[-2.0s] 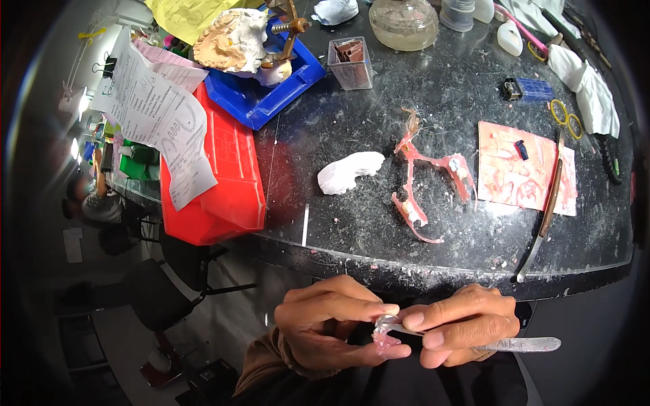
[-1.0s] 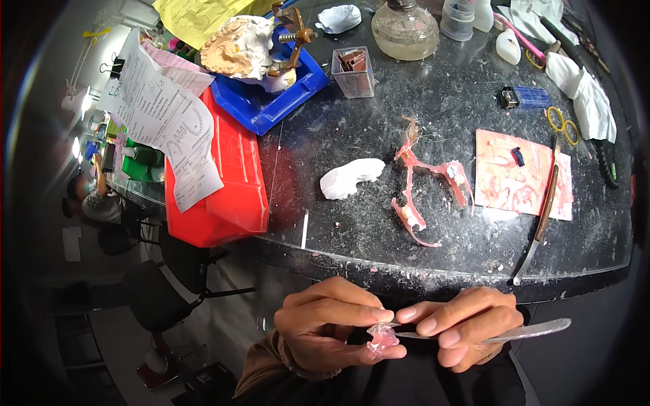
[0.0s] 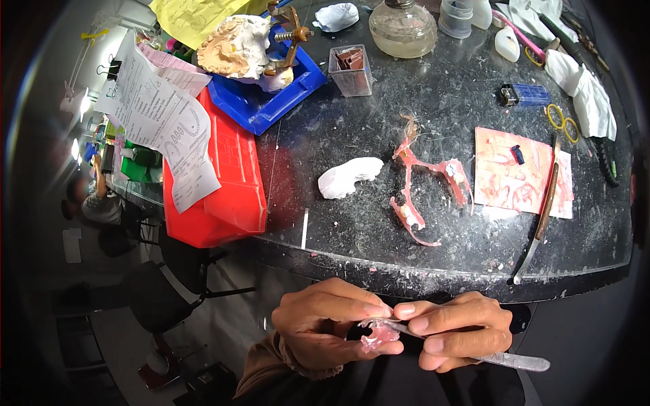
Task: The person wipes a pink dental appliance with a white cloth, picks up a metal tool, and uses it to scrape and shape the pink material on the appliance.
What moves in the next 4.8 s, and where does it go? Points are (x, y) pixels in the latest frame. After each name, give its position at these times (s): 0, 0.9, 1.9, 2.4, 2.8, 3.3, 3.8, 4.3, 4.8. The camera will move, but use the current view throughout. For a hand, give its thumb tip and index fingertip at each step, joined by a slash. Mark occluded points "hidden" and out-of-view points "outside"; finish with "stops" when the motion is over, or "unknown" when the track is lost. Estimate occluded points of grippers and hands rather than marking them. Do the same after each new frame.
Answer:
small pink and clear dental appliance: (379, 334) (374, 326) (372, 324) (369, 325) (370, 324) (360, 325) (360, 325) (362, 327) (376, 322)
flat-handled metal scalpel: (469, 351) (490, 339) (493, 326) (486, 343) (467, 364) (475, 353) (477, 353) (477, 356) (499, 333)
left hand: (394, 347)/(376, 310) (377, 348)/(359, 300) (378, 327)/(360, 297) (387, 344)/(359, 305) (389, 337)/(359, 306) (373, 329)/(340, 293) (371, 326)/(337, 294) (374, 325)/(340, 296) (394, 338)/(370, 298)
right hand: (420, 367)/(437, 344) (443, 355)/(456, 337) (421, 344)/(450, 331) (424, 344)/(439, 334) (407, 355)/(427, 346) (418, 367)/(441, 346) (413, 359)/(433, 345) (413, 362)/(431, 346) (459, 348)/(471, 332)

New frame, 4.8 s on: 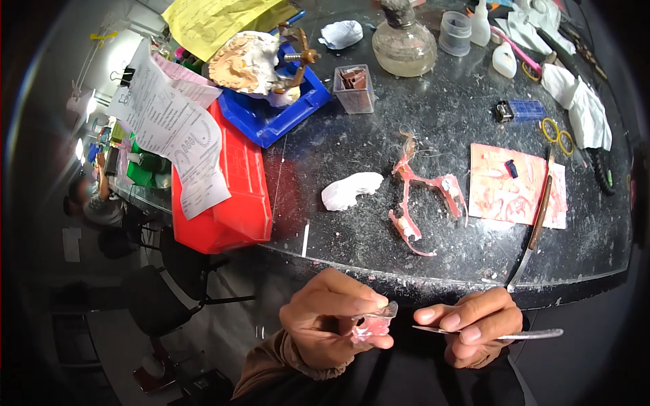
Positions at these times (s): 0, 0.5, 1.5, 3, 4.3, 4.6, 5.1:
small pink and clear dental appliance: (373, 324) (379, 333) (375, 334) (376, 334) (399, 320) (396, 318) (378, 312)
flat-handled metal scalpel: (490, 335) (478, 335) (474, 338) (474, 341) (468, 318) (467, 312) (452, 342)
left hand: (390, 340)/(368, 302) (385, 336)/(375, 320) (387, 336)/(376, 310) (383, 337)/(369, 318) (390, 330)/(380, 299) (384, 326)/(373, 312) (381, 322)/(357, 311)
right hand: (452, 349)/(463, 334) (438, 353)/(447, 338) (433, 350)/(444, 336) (418, 353)/(443, 338) (415, 315)/(428, 293) (435, 324)/(433, 281) (425, 341)/(465, 321)

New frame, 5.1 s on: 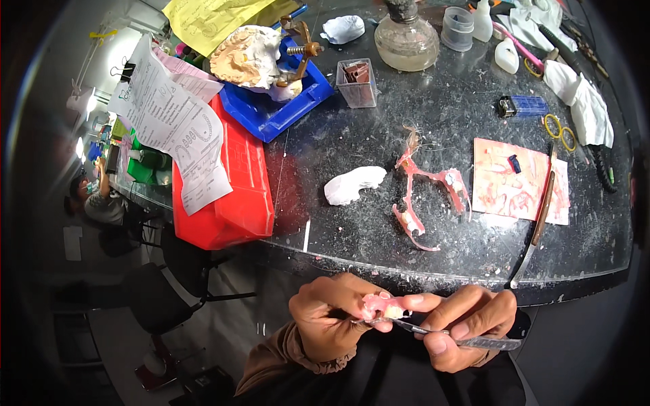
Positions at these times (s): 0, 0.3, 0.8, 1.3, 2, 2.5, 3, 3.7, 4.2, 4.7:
small pink and clear dental appliance: (380, 309) (377, 308) (375, 309) (376, 307) (377, 301) (377, 299) (382, 299) (381, 290) (392, 304) (402, 308)
flat-handled metal scalpel: (455, 338) (447, 341) (446, 341) (445, 339) (441, 342) (444, 341) (449, 338) (437, 334) (476, 316) (486, 316)
left hand: (383, 318)/(359, 307) (377, 306)/(357, 309) (379, 302)/(359, 307) (379, 296)/(360, 303) (373, 304)/(356, 300) (375, 300)/(357, 299) (388, 298)/(369, 301) (391, 294)/(362, 291) (389, 315)/(359, 305) (398, 326)/(376, 307)
right hand: (428, 338)/(467, 317) (410, 339)/(446, 329) (408, 331)/(442, 329) (408, 329)/(437, 329) (405, 335)/(443, 327) (403, 333)/(440, 329) (410, 328)/(441, 328) (408, 330)/(441, 324) (408, 335)/(443, 314) (418, 332)/(456, 317)

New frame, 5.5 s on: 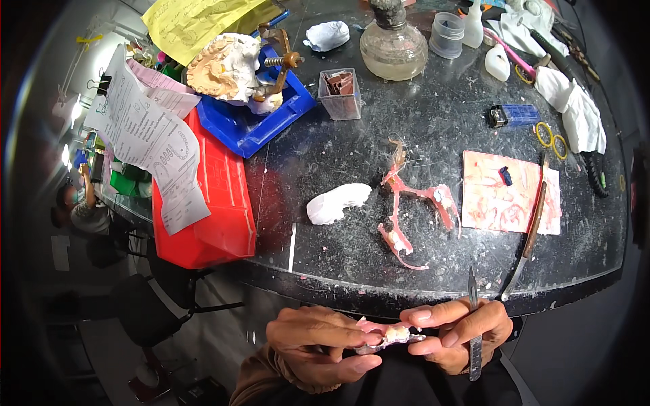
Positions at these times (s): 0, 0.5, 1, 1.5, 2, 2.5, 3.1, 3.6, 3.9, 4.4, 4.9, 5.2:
small pink and clear dental appliance: (389, 335) (392, 333) (394, 334) (393, 332) (386, 351) (391, 364) (398, 361) (391, 356) (382, 354) (385, 345) (376, 344) (359, 347)
flat-handled metal scalpel: (475, 325) (480, 331) (484, 333) (482, 327) (481, 340) (480, 338) (487, 337) (484, 336) (481, 337) (480, 334) (470, 331) (488, 341)
left hand: (374, 359)/(362, 334) (372, 354)/(356, 336) (378, 350)/(362, 337) (375, 346)/(360, 335) (388, 379)/(354, 335) (385, 380)/(359, 347) (381, 377)/(384, 352) (392, 383)/(364, 354) (393, 380)/(366, 334) (383, 379)/(363, 313) (389, 358)/(370, 318) (371, 354)/(366, 326)
right hand: (410, 351)/(453, 331) (412, 348)/(455, 336) (408, 349)/(460, 335) (409, 348)/(455, 333) (429, 357)/(456, 348) (415, 358)/(454, 349) (421, 370)/(459, 350) (408, 366)/(455, 349) (404, 364)/(447, 353) (402, 361)/(453, 342) (398, 353)/(444, 340) (475, 340)/(490, 286)

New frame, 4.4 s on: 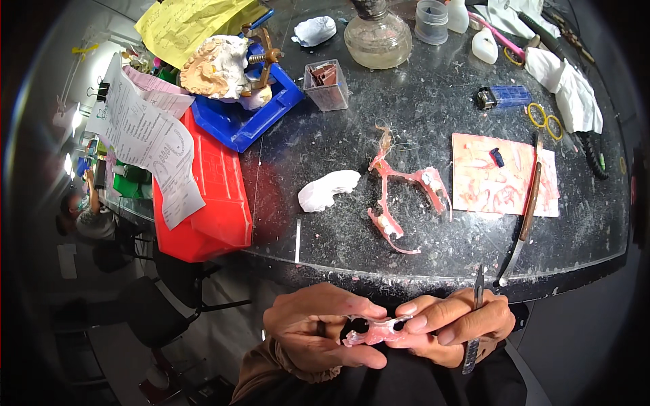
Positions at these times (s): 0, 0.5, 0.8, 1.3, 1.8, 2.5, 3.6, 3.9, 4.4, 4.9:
small pink and clear dental appliance: (377, 331) (368, 329) (348, 331) (343, 342) (363, 349) (360, 345) (361, 349) (364, 349) (362, 345) (357, 340)
flat-handled metal scalpel: (475, 320) (464, 317) (483, 327) (474, 333) (458, 368) (446, 367) (459, 342) (460, 343) (460, 342) (457, 336)
left hand: (377, 366)/(354, 297) (382, 344)/(360, 302) (361, 338)/(355, 310) (367, 330)/(356, 333) (370, 334)/(371, 336) (373, 322)/(368, 316) (368, 322)/(365, 323) (363, 321)/(364, 325) (362, 321)/(364, 323) (360, 313)/(357, 317)
right hand: (396, 347)/(447, 328) (391, 339)/(437, 325) (469, 325)/(483, 269) (465, 346)/(473, 292) (402, 389)/(401, 365) (394, 377)/(399, 360) (407, 348)/(406, 350) (411, 349)/(407, 349) (401, 338)/(400, 343) (393, 341)/(392, 344)

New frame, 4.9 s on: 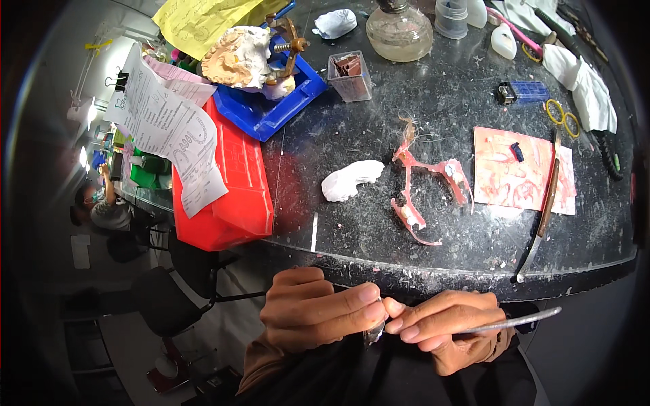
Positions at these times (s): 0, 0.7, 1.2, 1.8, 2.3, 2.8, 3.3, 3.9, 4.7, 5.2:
flat-handled metal scalpel: (474, 329) (474, 343) (465, 352) (466, 343) (461, 348) (456, 367) (456, 370) (454, 366) (465, 345) (469, 350)
left hand: (379, 303)/(377, 307) (373, 308)/(375, 308) (372, 302)/(373, 308) (371, 301)/(373, 308) (375, 303)/(375, 304) (374, 317)/(377, 314) (379, 319)/(379, 314) (381, 317)/(377, 311) (366, 307)/(372, 308) (366, 309)/(372, 311)
right hand: (411, 332)/(410, 335) (406, 353)/(407, 345) (404, 355)/(406, 342) (404, 349)/(411, 338) (406, 363)/(407, 343) (404, 375)/(410, 360) (399, 373)/(412, 358) (399, 369)/(409, 352) (403, 356)/(413, 343) (407, 359)/(411, 346)

